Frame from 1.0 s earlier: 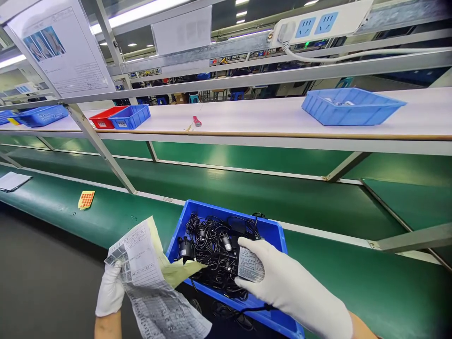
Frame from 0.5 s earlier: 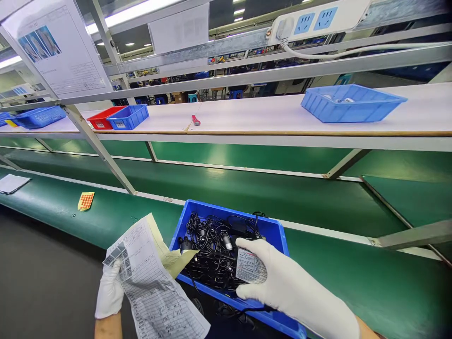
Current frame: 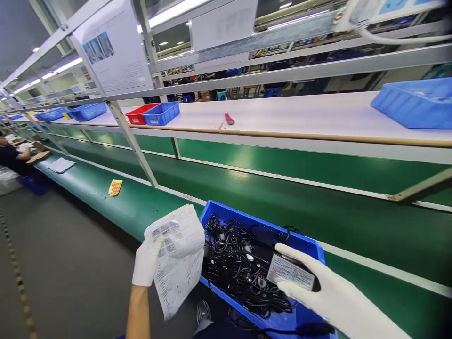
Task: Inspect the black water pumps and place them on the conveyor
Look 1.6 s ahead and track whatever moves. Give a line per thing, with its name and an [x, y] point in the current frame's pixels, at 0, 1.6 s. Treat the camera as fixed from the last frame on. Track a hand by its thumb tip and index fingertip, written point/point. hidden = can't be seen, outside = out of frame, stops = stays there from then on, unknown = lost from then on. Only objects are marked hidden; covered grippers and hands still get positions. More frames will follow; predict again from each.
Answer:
white paper form with yellow copy: [178, 259] [216, 281]
sheet of grey labels: [167, 237] [184, 246]
black water pump with label: [290, 273] [299, 272]
left hand: [163, 237]/[160, 233] [176, 241]/[188, 234]
right hand: [282, 275]/[276, 247] [304, 265]/[292, 250]

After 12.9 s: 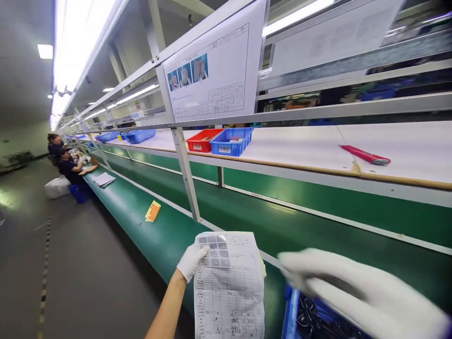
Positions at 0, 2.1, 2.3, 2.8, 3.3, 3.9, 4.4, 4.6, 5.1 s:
white paper form with yellow copy: [230, 287] [220, 265] [220, 266] [202, 267] [197, 273] [192, 287] [190, 288] [188, 289] [175, 288]
sheet of grey labels: [214, 251] [235, 251] [226, 247] [218, 254] [207, 259] [213, 262] [210, 262] [208, 265] hidden
left hand: [211, 247]/[214, 243] [204, 252]/[211, 253] [207, 257]/[214, 260] [200, 260]/[204, 256] [191, 273]/[194, 263] [179, 278]/[179, 283] [175, 283]/[177, 285] [175, 287]/[175, 286] [170, 275]/[159, 282]

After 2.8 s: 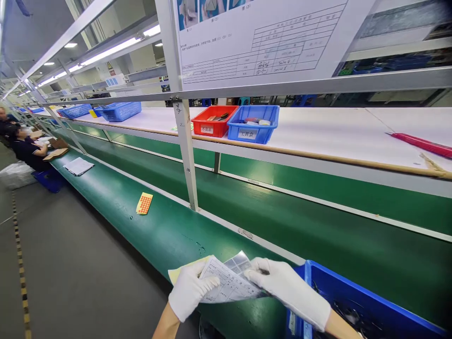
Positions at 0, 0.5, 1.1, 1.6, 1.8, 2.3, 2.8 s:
white paper form with yellow copy: [222, 284] [218, 294] [212, 311] [212, 317] [208, 315] [193, 321] [206, 276]
sheet of grey labels: [239, 265] [226, 273] [233, 274] [231, 277] [227, 278] hidden hidden
left hand: [221, 279]/[221, 268] [212, 299]/[210, 279] [195, 302]/[194, 306] [193, 312]/[193, 311] [193, 320]/[191, 313] [184, 304]/[171, 313] [202, 257]/[195, 263]
right hand: [248, 274]/[257, 285] [233, 280]/[242, 288] [237, 283]/[251, 287] [230, 290]/[239, 291] [233, 293]/[245, 290] [208, 276]/[216, 279] [217, 253]/[216, 234]

